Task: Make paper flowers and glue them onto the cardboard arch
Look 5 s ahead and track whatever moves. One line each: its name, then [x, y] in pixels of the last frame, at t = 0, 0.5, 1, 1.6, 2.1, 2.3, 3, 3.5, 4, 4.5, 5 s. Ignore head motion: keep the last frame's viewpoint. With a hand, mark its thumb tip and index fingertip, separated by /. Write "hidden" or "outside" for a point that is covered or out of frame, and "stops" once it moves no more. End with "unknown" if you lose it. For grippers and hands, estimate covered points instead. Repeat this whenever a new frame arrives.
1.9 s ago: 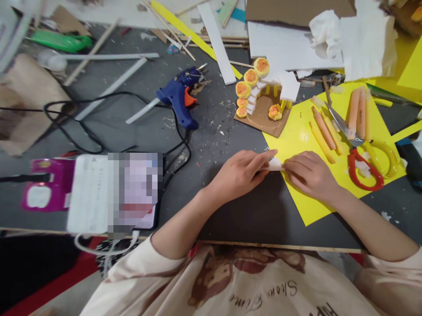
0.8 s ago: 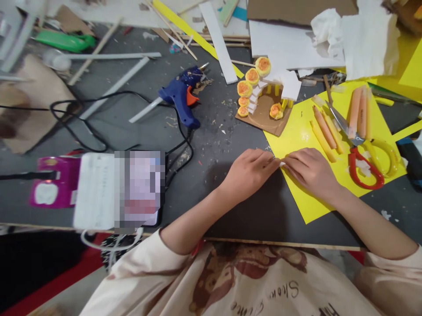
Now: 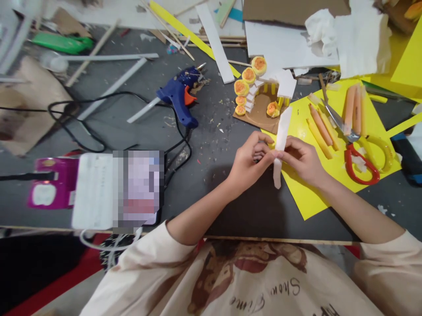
white tissue paper strip: [280, 147] [272, 165] [273, 168] stops
left hand: [284, 154]/[271, 146] [274, 136]/[271, 145] [261, 129]/[268, 141] [263, 132]/[270, 139] [265, 135]/[271, 136] [263, 136]/[270, 135] [272, 143]/[272, 136] [272, 143]/[271, 134] [269, 140]/[272, 136] [270, 138]/[271, 133] [271, 139]/[263, 138]
right hand: [274, 152]/[277, 155] [269, 168]/[266, 142] [268, 173]/[256, 149] [269, 173]/[258, 146] [270, 170]/[261, 145] [270, 171]/[261, 146] [270, 169]/[268, 144] [270, 170]/[265, 146] [270, 170]/[264, 149] [270, 170]/[263, 148] [270, 168]/[262, 145]

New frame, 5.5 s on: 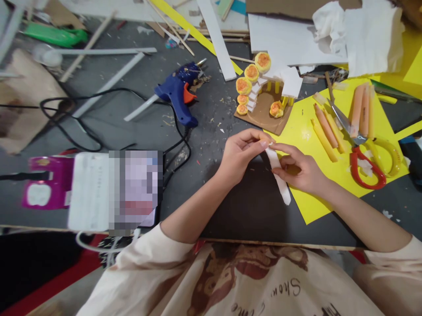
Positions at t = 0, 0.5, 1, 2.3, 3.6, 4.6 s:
white tissue paper strip: [278, 172] [279, 171] [279, 169] [281, 171] [285, 157] [282, 155]
left hand: [273, 141]/[268, 144] [276, 144]/[268, 142] [277, 146]/[263, 135] [275, 150]/[268, 151] [274, 148]/[276, 146] [276, 155]/[272, 155]
right hand: [273, 170]/[265, 148] [274, 169]/[267, 146] [274, 166]/[272, 147] [278, 164]/[268, 148] [282, 157]/[272, 148] [283, 156]/[274, 156]

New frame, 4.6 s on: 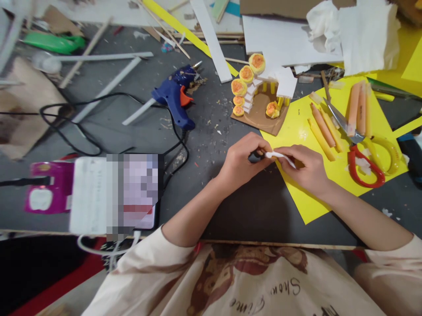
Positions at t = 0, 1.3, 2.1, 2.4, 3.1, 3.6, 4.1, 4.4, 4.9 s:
white tissue paper strip: [279, 155] [269, 155] [273, 157] [275, 158] [275, 160] [274, 162] [283, 173] [285, 175] [287, 171]
left hand: [273, 155]/[269, 155] [283, 164]/[267, 154] [280, 161]/[266, 158] [271, 159]/[265, 161] [277, 162]/[268, 160] [275, 160]/[267, 162] [268, 157]/[263, 161] [268, 158]/[264, 165] [273, 154]/[281, 150]

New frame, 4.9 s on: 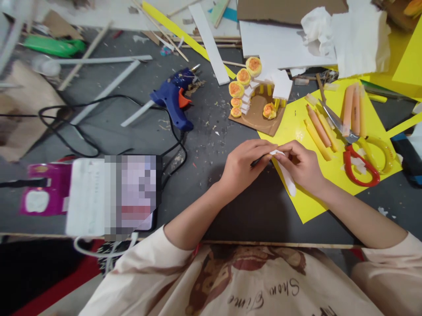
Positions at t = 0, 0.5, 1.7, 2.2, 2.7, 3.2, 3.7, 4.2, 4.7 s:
white tissue paper strip: [284, 171] [284, 170] [268, 158] [268, 160] [278, 154] [279, 154] [268, 153] [277, 156] [281, 155]
left hand: [270, 155]/[278, 150] [271, 154]/[272, 153] [275, 157]/[264, 160] [270, 163]/[265, 157] [270, 158]/[282, 150] [275, 159]/[278, 154] [277, 156]/[267, 155] [272, 161]/[274, 158] [272, 161]/[281, 157]
right hand: [273, 155]/[275, 156] [272, 156]/[273, 155] [276, 158]/[267, 159] [270, 164]/[267, 163] [274, 155]/[274, 154] [274, 156]/[280, 148] [275, 161]/[269, 158] [276, 157]/[274, 159] [275, 153]/[285, 158]

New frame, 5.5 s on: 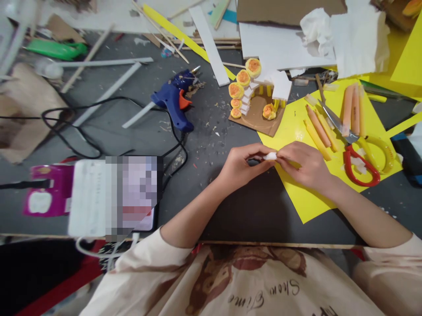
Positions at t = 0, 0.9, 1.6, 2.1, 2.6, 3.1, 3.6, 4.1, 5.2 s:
left hand: [278, 163]/[276, 158] [275, 163]/[270, 163] [275, 160]/[270, 159] [274, 159]/[277, 154] [271, 156]/[277, 149] [271, 156]/[276, 149] [273, 157]/[277, 150] [276, 157]/[275, 152] [273, 158]/[280, 152]
right hand: [277, 159]/[274, 162] [275, 157]/[280, 158] [274, 157]/[281, 158] [274, 155]/[278, 157] [292, 141]/[287, 143] [299, 138]/[292, 146] [281, 155]/[270, 154] [279, 153]/[273, 155] [277, 153]/[274, 154]

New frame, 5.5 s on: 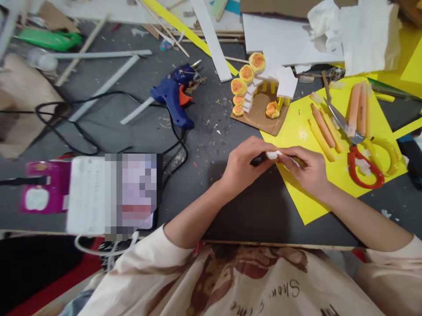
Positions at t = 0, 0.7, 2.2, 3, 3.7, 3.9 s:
white tissue paper strip: [273, 155] [279, 152] [281, 155] [281, 152] [281, 157] [276, 159]
right hand: [279, 156]/[273, 156] [277, 154]/[275, 152] [281, 152]/[283, 158] [279, 154]/[282, 149] [286, 146]/[281, 157] [279, 158]/[282, 168]

